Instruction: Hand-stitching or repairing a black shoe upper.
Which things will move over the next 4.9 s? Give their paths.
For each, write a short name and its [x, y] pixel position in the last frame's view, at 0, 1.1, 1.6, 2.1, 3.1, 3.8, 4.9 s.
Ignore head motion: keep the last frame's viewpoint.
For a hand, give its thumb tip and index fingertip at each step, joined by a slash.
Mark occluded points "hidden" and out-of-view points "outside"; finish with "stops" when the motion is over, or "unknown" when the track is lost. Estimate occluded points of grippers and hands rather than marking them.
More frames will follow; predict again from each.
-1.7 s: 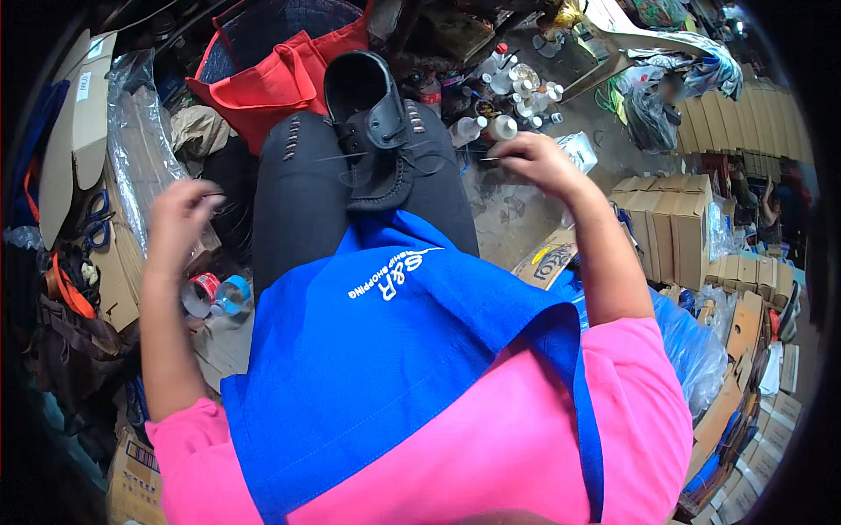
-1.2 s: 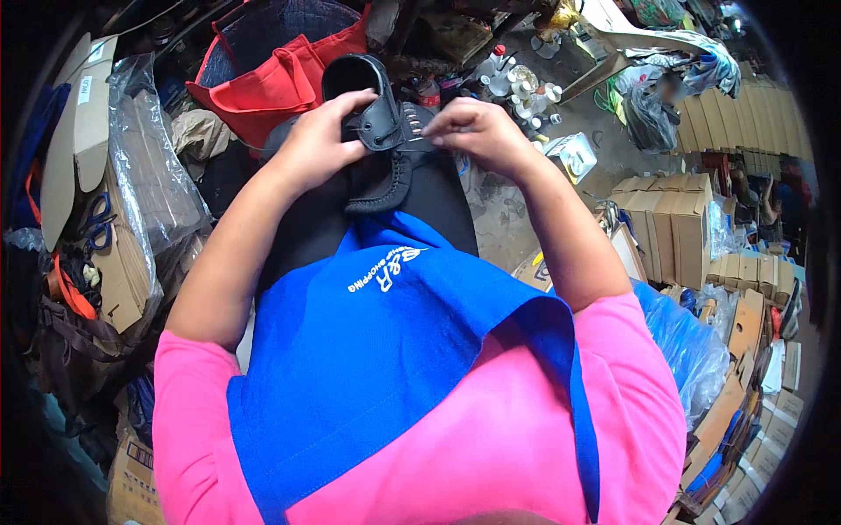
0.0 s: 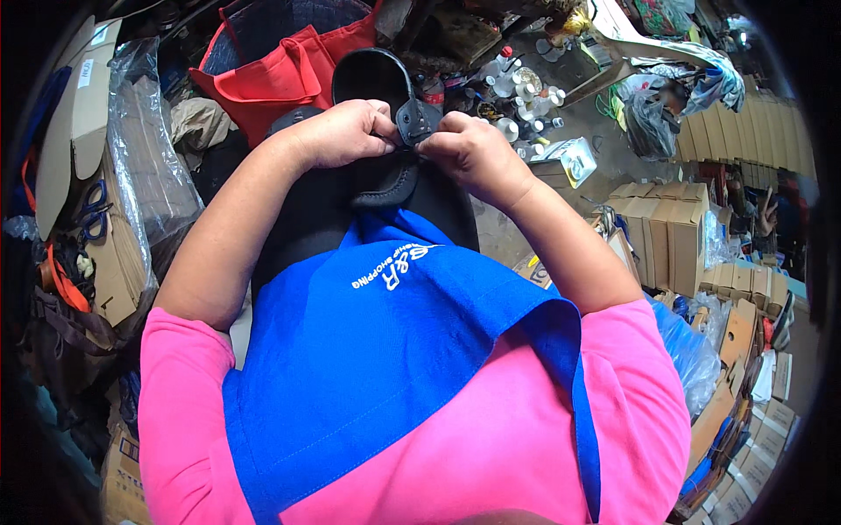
metal sewing needle: hidden hidden hidden hidden [411, 147] [422, 143] [429, 143]
black stitching thread: hidden [364, 147] [430, 140] [451, 148] [427, 167] hidden hidden
left hand: [386, 154]/[401, 149] [288, 175]/[277, 178] [261, 77]/[256, 122] [407, 140]/[399, 114] [391, 145]/[391, 143] [394, 155]/[398, 132] [401, 141]/[408, 136]
right hand: [438, 158]/[424, 153] [588, 117]/[565, 108] [460, 166]/[482, 173] [535, 140]/[509, 139] [452, 167]/[427, 148] [454, 148]/[430, 138] [452, 148]/[434, 139]

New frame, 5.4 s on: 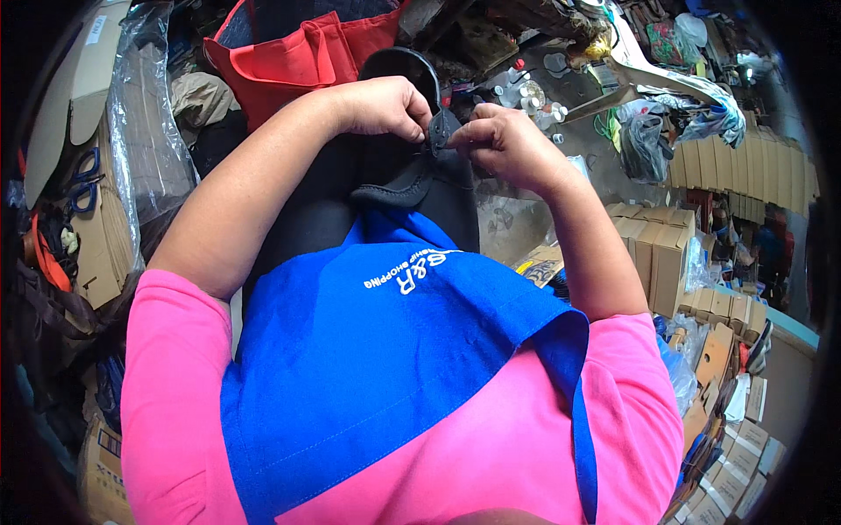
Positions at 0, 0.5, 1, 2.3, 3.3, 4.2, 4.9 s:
black stitching thread: hidden hidden hidden hidden [390, 135] [416, 146] [293, 119]
left hand: [415, 141]/[424, 138] [415, 140]/[423, 140] [419, 139]/[428, 139] [414, 145]/[423, 137] [366, 150]/[373, 139] [382, 143]/[400, 138] [385, 155]/[394, 146]
right hand: [474, 154]/[451, 142] [473, 156]/[453, 144] [463, 157]/[450, 147] [446, 156]/[439, 147] [465, 157]/[449, 128] [455, 144]/[463, 132] [447, 155]/[436, 143]

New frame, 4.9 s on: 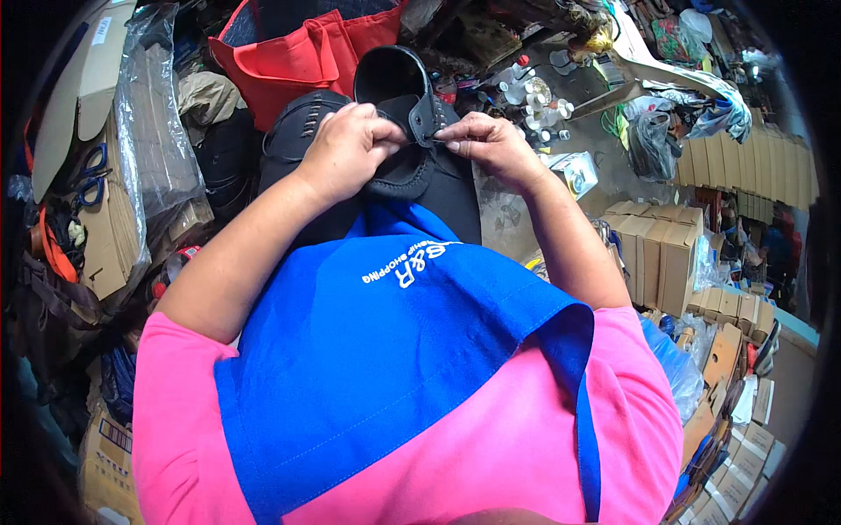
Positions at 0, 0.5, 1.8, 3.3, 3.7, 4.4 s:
metal sewing needle: [409, 143] [400, 146] hidden [434, 140] [427, 140] hidden
black stitching thread: [296, 115] [282, 132] [292, 112] [323, 93] [294, 113] [444, 135]
left hand: [386, 149]/[395, 140] [383, 155]/[393, 137] [391, 146]/[398, 140] [409, 150]/[412, 135] [390, 145]/[393, 137] [403, 149]/[404, 142]
right hand: [449, 149]/[437, 137] [447, 149]/[436, 134] [443, 155]/[430, 141] [437, 148]/[429, 135] [437, 145]/[441, 141] [476, 102]/[481, 92]

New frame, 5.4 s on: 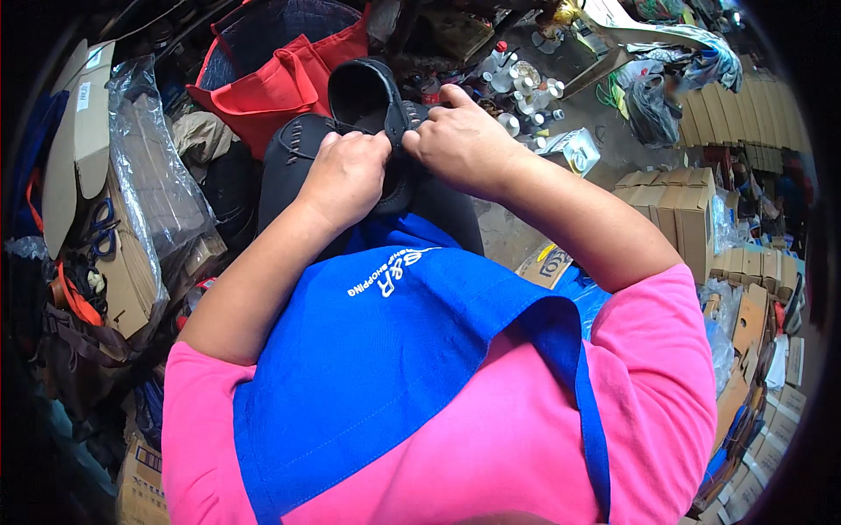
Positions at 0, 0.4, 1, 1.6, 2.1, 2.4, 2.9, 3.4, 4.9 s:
metal sewing needle: hidden hidden hidden [515, 159] [423, 143] [424, 145] [420, 148] [426, 148] hidden
black stitching thread: [300, 138] [366, 164] [357, 178] [346, 159] [441, 156] hidden hidden hidden hidden
left hand: [378, 158]/[381, 154] [302, 205]/[313, 195] [274, 200]/[301, 219] [250, 173]/[250, 150] [385, 146]/[389, 125] [397, 143]/[396, 133] [399, 140]/[405, 130] [399, 139]/[407, 132] [389, 143]/[394, 129]
right hand: [434, 154]/[429, 149] [464, 141]/[463, 140] [517, 96]/[502, 116] [529, 168]/[522, 159] [434, 143]/[429, 138] [434, 149]/[430, 143] [430, 151]/[426, 143] [438, 153]/[434, 145] [417, 150]/[414, 145]

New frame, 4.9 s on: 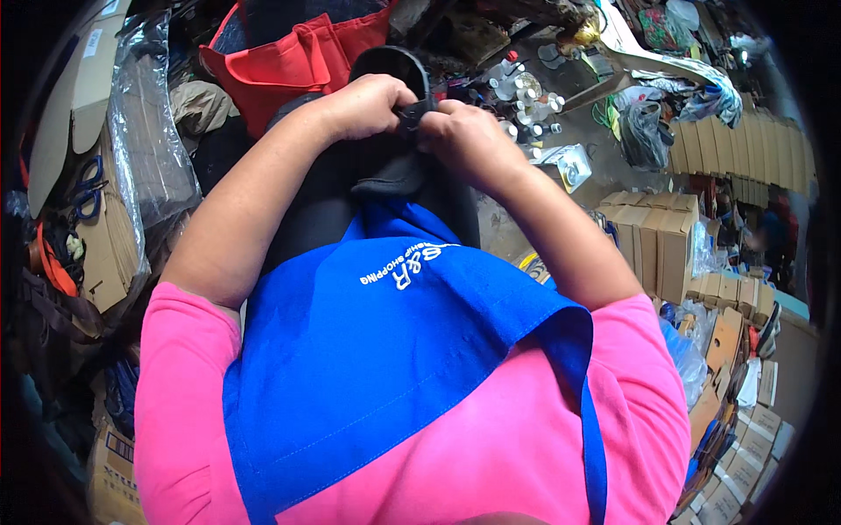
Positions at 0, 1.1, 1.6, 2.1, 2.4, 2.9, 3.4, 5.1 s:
metal sewing needle: hidden hidden hidden hidden hidden [380, 143] [403, 141] hidden
black stitching thread: hidden [439, 151] [450, 158] [439, 160] [440, 161] [411, 145] [424, 145] hidden
left hand: [402, 134]/[408, 121] [299, 46]/[297, 67] [407, 151]/[399, 141] [401, 152]/[400, 130] [393, 153]/[381, 111] [369, 151]/[395, 116] [367, 142]/[379, 133] [400, 150]/[401, 136]
right hand: [430, 145]/[427, 139] [496, 180]/[478, 186] [493, 145]/[491, 137] [458, 176]/[475, 177] [461, 171]/[443, 148] [452, 154]/[428, 101] [451, 160]/[435, 123] [420, 149]/[422, 143]

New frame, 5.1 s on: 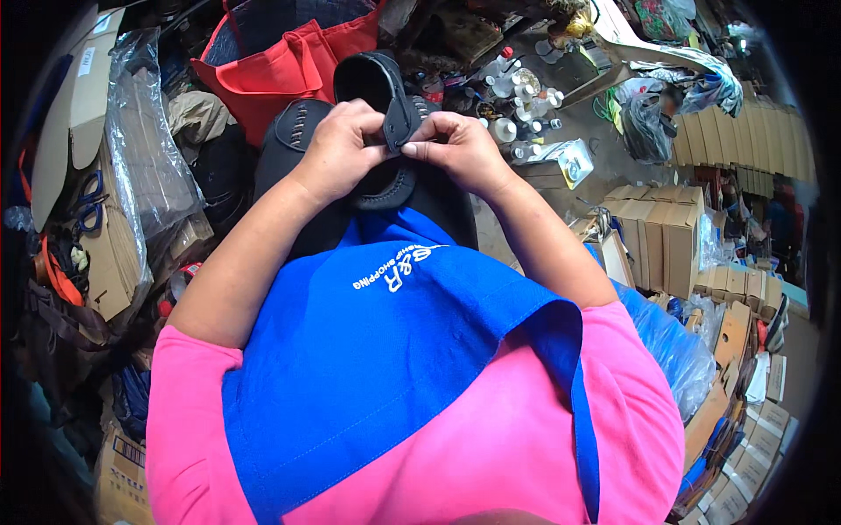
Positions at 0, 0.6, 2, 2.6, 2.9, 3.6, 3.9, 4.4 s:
black leather shoe upper: [380, 130] [379, 128] [379, 130] [374, 131] [374, 131] [374, 131] [377, 128] [427, 74]
black stitching thread: hidden [417, 144] [385, 191] [441, 142] [441, 143] [428, 154] hidden hidden
left hand: [389, 153]/[389, 139] [355, 152]/[358, 141] [369, 162]/[366, 156] [361, 123]/[370, 140] [253, 184]/[238, 174] [180, 212]/[172, 162] [364, 110]/[416, 91] [388, 49]/[407, 23]
right hand: [409, 151]/[411, 145] [454, 130]/[450, 127] [451, 129]/[441, 130] [504, 43]/[480, 54] [496, 145]/[498, 143] [583, 141]/[571, 147] [536, 144]/[543, 134] [492, 119]/[504, 114]

